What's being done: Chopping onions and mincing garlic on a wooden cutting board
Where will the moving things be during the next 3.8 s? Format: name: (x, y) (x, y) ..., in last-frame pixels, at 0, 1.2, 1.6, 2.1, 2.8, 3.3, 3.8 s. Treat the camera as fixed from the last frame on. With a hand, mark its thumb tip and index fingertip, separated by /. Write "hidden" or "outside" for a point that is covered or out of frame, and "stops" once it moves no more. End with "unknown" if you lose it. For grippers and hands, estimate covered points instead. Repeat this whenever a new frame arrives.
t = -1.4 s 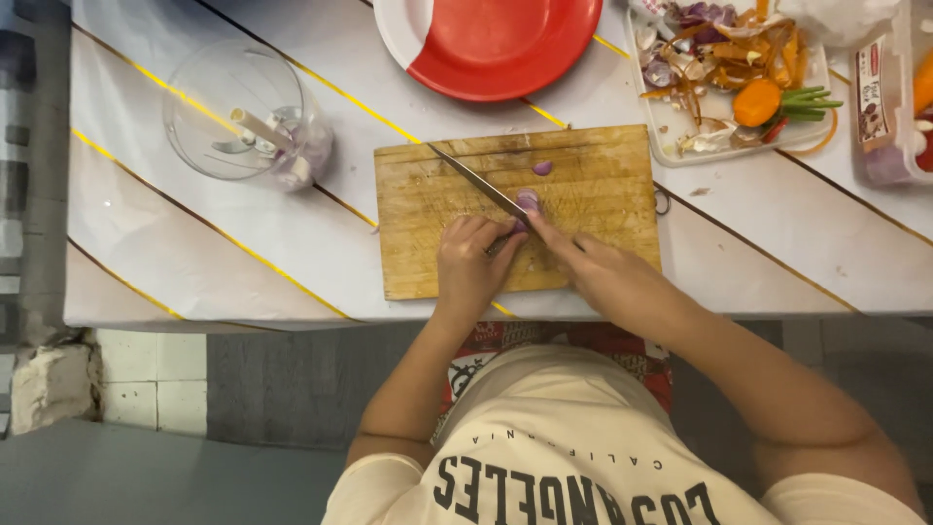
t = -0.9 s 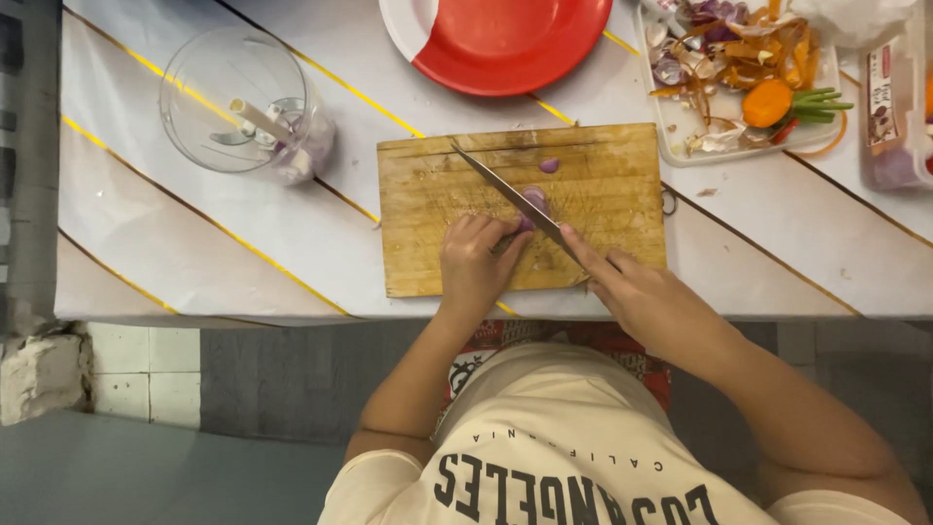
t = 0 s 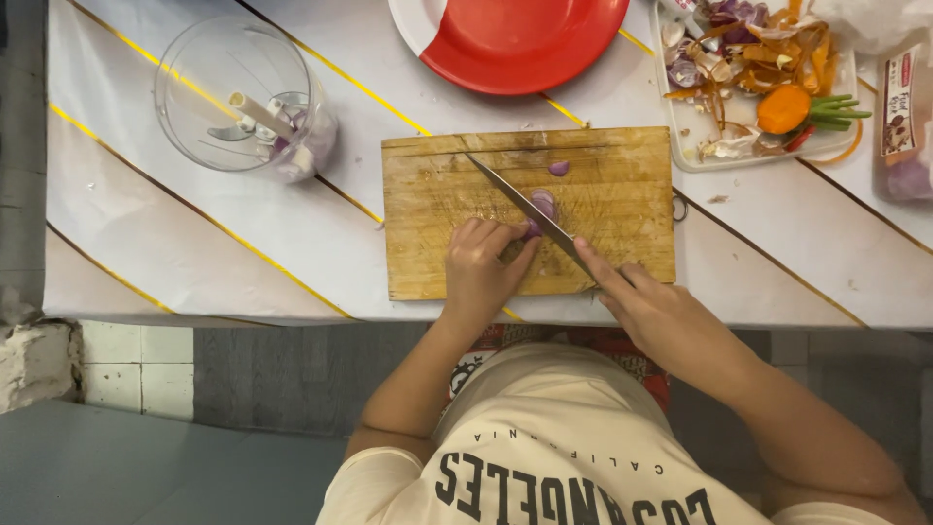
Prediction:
large kitchen knife with black handle: (555, 233) (526, 212) (546, 228) (515, 209) (549, 234) (549, 230) (524, 217)
right hand: (606, 299)/(576, 241) (580, 271)/(546, 213) (598, 296)/(568, 237) (565, 267)/(534, 212) (604, 304)/(573, 242) (598, 294)/(566, 234) (584, 281)/(549, 229)

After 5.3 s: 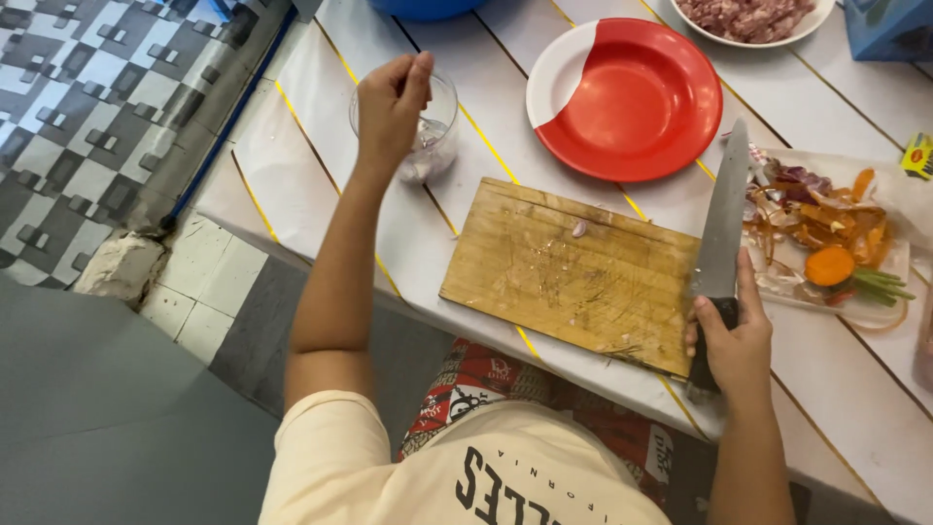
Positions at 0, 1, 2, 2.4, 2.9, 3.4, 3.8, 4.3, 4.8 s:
large kitchen knife with black handle: (719, 255) (723, 255) (722, 262) (746, 268) outside outside outside outside (705, 308)
peeled purple shallot: hidden hidden hidden hidden hidden hidden hidden (736, 287) (629, 284)
left hand: (427, 56)/(421, 100) (427, 77)/(420, 113) (592, 233)/(602, 237) (430, 120)/(417, 116) (745, 204)/(799, 179) outside outside (729, 294)/(746, 288) (631, 285)/(634, 277)
right hand: (700, 298)/(746, 247) (702, 296)/(749, 245) (698, 303)/(747, 253) (719, 297)/(768, 249) outside outside outside outside (696, 378)/(727, 327)

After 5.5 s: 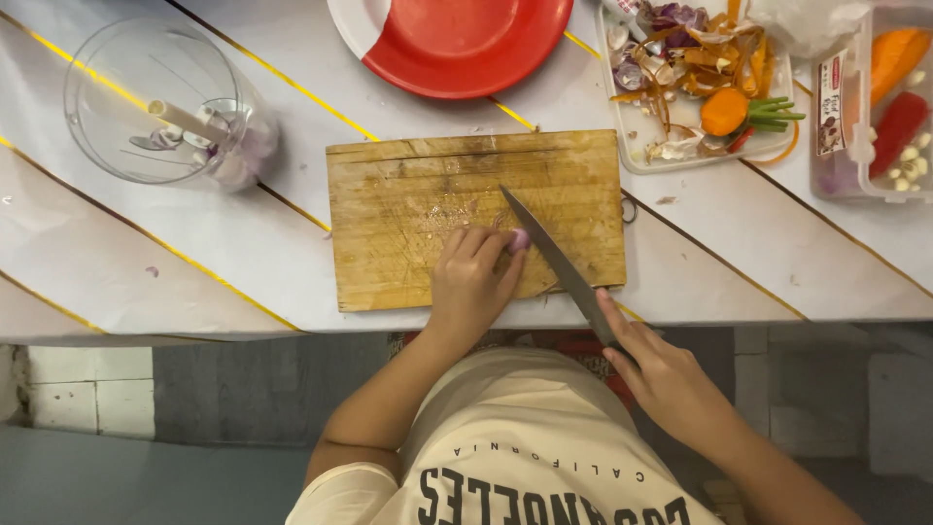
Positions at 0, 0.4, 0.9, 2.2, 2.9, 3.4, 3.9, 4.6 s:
large kitchen knife with black handle: (573, 280) (552, 260) (542, 248) (534, 244) (536, 247) (535, 248) (539, 247) (601, 202)
left hand: (521, 244)/(512, 242) (517, 252)/(514, 245) (523, 255)/(514, 248) (520, 255)/(513, 253) (513, 256)/(516, 254) (512, 255)/(513, 254) (511, 251)/(512, 254) (520, 244)/(554, 212)
right hand: (610, 357)/(601, 292) (589, 327)/(568, 272) (581, 314)/(556, 255) (575, 308)/(543, 252) (578, 317)/(550, 258) (577, 315)/(550, 257) (574, 314)/(547, 252) (614, 274)/(617, 194)

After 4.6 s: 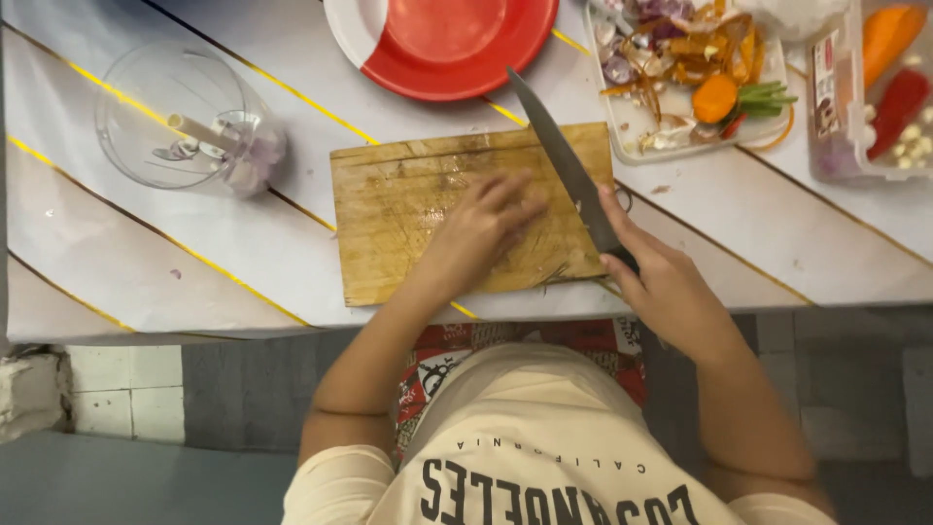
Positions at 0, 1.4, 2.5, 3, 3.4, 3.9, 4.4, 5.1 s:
large kitchen knife with black handle: (579, 185) (618, 205) (623, 204) (618, 182) (536, 155) (541, 161) stops
red pepper: (898, 112) (898, 112) (898, 112) (898, 112) (898, 112) outside outside outside
left hand: (515, 235)/(544, 202) (171, 137)/(169, 128) (455, 206)/(464, 210) (308, 123)/(318, 97) (454, 95)/(498, 77) (401, 98)/(427, 81) (399, 100)/(424, 88) (393, 99)/(422, 88)
right hand: (601, 257)/(600, 179) (619, 263)/(635, 185) (625, 265)/(643, 194) (641, 258)/(654, 186) (568, 229)/(574, 174) (846, 95)/(882, 69) outside outside

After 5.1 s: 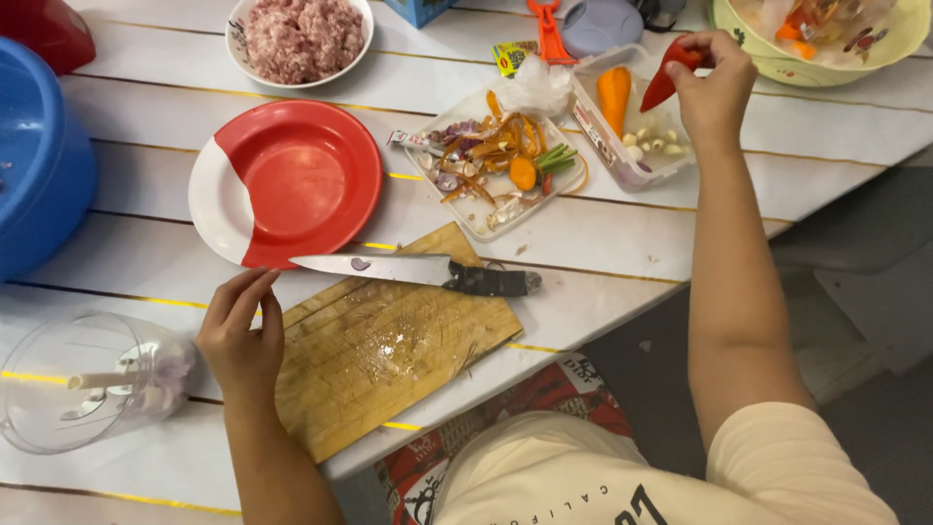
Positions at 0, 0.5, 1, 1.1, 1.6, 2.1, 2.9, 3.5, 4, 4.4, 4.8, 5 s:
large kitchen knife with black handle: (417, 270) (417, 270) (417, 270) (417, 270) (417, 270) (415, 272) (436, 351) (449, 353) (458, 347) (455, 351) (431, 348) (442, 349)
red pepper: (668, 74) (616, 110) (615, 133) (615, 133) (615, 133) (615, 133) hidden hidden hidden hidden hidden hidden
peeled garlic clove: hidden hidden hidden hidden (362, 363) (374, 353) stops
left hand: (258, 287)/(275, 271) (266, 318)/(261, 282) (296, 306)/(302, 296) (292, 306)/(298, 295) (337, 376)/(332, 358) (384, 365)/(373, 346) (384, 359)/(377, 357) (381, 354)/(374, 357) (376, 353)/(371, 355) (378, 352)/(373, 353) stops
right hand: (671, 69)/(679, 46) (624, 138)/(633, 132) (648, 115)/(656, 105) (660, 95)/(668, 90) (386, 366)/(363, 349) (468, 310)/(439, 280) (488, 377)/(446, 351) (505, 386)/(462, 350) (517, 385)/(473, 346) (518, 386)/(475, 347) (494, 382)/(446, 348) (518, 378)/(456, 347)

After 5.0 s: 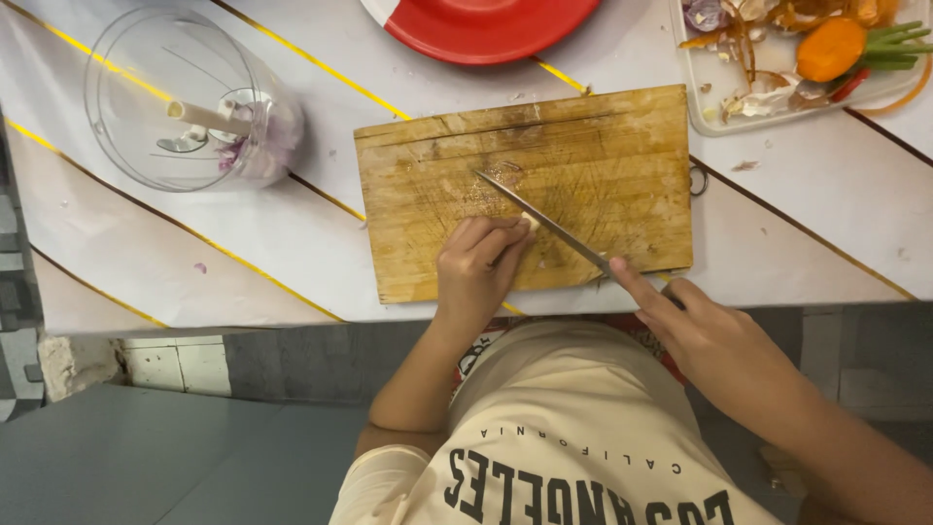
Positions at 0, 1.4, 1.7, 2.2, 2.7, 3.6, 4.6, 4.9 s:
large kitchen knife with black handle: (583, 249) (555, 243) (563, 243) (556, 243) (551, 239) (522, 223) (551, 242) (541, 228)
right hand: (671, 331)/(619, 265) (622, 321)/(588, 259) (632, 320)/(591, 257) (622, 319)/(582, 257) (609, 313)/(577, 251) (618, 286)/(542, 240) (617, 313)/(573, 252) (610, 307)/(569, 241)

